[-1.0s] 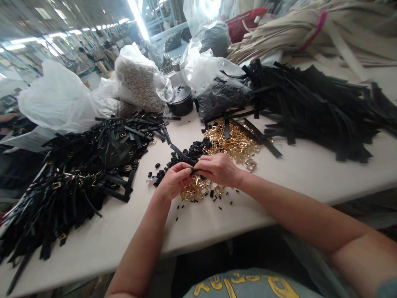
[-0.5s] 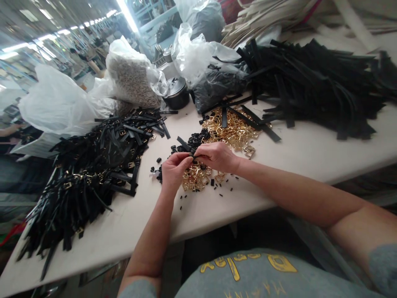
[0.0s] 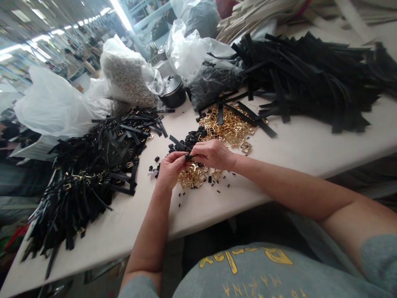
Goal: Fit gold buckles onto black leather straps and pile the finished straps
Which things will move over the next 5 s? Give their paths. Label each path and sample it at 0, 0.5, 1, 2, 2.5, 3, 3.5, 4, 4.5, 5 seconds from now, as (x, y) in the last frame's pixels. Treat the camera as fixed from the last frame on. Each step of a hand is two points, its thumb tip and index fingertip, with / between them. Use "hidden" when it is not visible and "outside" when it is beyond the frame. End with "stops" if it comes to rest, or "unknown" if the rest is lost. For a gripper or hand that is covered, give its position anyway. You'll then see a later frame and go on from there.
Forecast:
black leather strap: (184, 150) (188, 147) (184, 148) (177, 144) (175, 149) (174, 159) (176, 157) (174, 153) (138, 165) (167, 159)
left hand: (187, 156)/(185, 154) (190, 156)/(187, 153) (192, 157)/(188, 153) (184, 153)/(182, 153) (187, 153)/(181, 148) (188, 155)/(188, 152) (192, 153)/(193, 150) (187, 152)/(188, 150) (143, 158)/(145, 158) (171, 153)/(173, 153)
right hand: (192, 156)/(192, 157) (192, 154)/(196, 155) (195, 153)/(186, 148) (187, 156)/(185, 154) (192, 157)/(194, 160) (195, 155)/(198, 158) (195, 154)/(194, 158) (189, 155)/(194, 161) (192, 148)/(191, 147) (188, 157)/(182, 149)

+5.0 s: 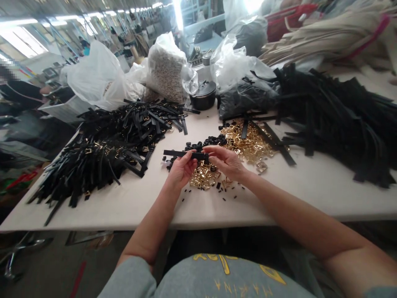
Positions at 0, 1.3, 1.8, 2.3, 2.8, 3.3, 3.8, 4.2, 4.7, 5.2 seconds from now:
black leather strap: (186, 155) (197, 157) (196, 158) (196, 159) (189, 158) (186, 159) (192, 156) (191, 157) (192, 159) (192, 155)
left hand: (191, 151)/(193, 151) (207, 163)/(208, 163) unknown

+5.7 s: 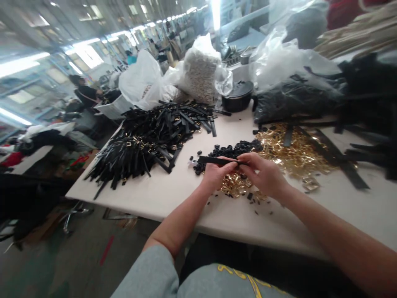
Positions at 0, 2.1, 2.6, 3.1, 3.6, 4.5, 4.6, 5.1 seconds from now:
black leather strap: (319, 151) (345, 138) (250, 158) (248, 160) (276, 156) (260, 164) stops
left hand: (237, 163)/(236, 163) (186, 146)/(184, 139) (222, 149)/(220, 147) (224, 150)/(222, 151) (263, 184)/(256, 174) (240, 168)/(238, 168) stops
right hand: (241, 165)/(237, 161) (315, 137)/(311, 131) (251, 162)/(243, 157) (247, 163)/(248, 164) (260, 149)/(265, 148) (247, 167)/(244, 162) (246, 167)/(244, 163) (248, 167)/(248, 168)

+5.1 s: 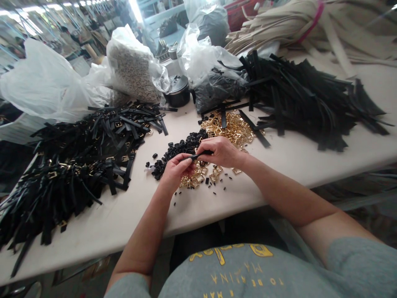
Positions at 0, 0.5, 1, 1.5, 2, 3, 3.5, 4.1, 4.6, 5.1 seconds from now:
black leather strap: (202, 154) (201, 155) (200, 156) (203, 152) (196, 153) (198, 156) (204, 148) (204, 145) (202, 148) (203, 149)
small black keeper loop: hidden hidden hidden hidden hidden hidden hidden hidden (156, 153) (187, 152)
left hand: (192, 159)/(193, 158) (192, 160)/(193, 157) (193, 162)/(192, 159) (193, 161)/(194, 161) (182, 154)/(180, 150) (191, 155)/(186, 146) (175, 166)/(181, 169) (173, 160)/(171, 162) (159, 154)/(156, 154) (188, 148)/(184, 152)
right hand: (198, 156)/(199, 157) (199, 156)/(198, 157) (198, 157)/(199, 157) (199, 154)/(200, 154) (197, 155)/(198, 154) (193, 159)/(193, 155) (198, 150)/(202, 151) (201, 146)/(204, 147) (199, 149)/(202, 150) (197, 149)/(199, 150)

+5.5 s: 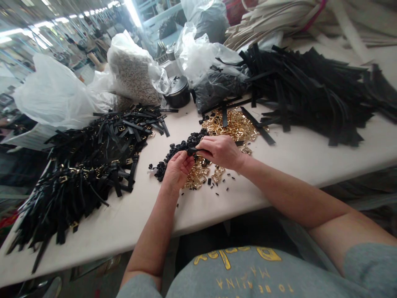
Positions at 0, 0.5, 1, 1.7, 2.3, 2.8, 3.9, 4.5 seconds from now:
left hand: (188, 150)/(185, 154) (189, 151)/(184, 155) (192, 157)/(189, 156) (194, 156)/(189, 156) (192, 157)/(188, 156) (194, 157)/(189, 156) (189, 155)/(184, 154) (189, 156)/(185, 155)
right hand: (196, 151)/(200, 151) (196, 152)/(202, 155) (196, 157)/(199, 159) (195, 151)/(190, 146) (195, 156)/(201, 158) (198, 159)/(205, 161) (196, 157)/(192, 153) (194, 156)/(193, 154)

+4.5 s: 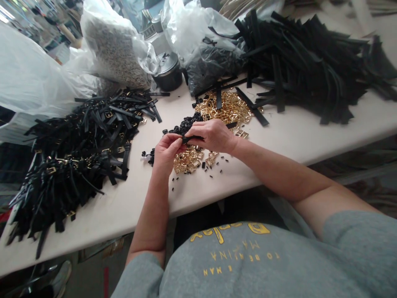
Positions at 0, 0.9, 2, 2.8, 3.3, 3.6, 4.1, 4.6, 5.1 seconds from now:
black leather strap: (196, 137) (209, 126) (203, 129) (201, 133) (201, 133) (199, 132) (199, 133) (197, 136) (196, 132)
gold buckle: hidden (213, 154) (185, 136) (181, 134) (182, 132) (182, 130) (186, 131) (185, 136) (181, 132)
left hand: (182, 139)/(178, 139) (213, 161)/(213, 157) (184, 133)/(184, 137) (178, 131)/(178, 133) (180, 133)/(180, 133) (182, 135)/(181, 134) (187, 137)/(179, 134) (184, 135)/(181, 134) (181, 134)/(176, 134)
right hand: (188, 140)/(187, 138) (194, 128)/(195, 127) (193, 130)/(194, 129) (189, 135)/(191, 134) (190, 134)/(191, 133) (189, 133)/(191, 132) (189, 134)/(190, 132) (189, 137)/(190, 135) (193, 134)/(194, 136)

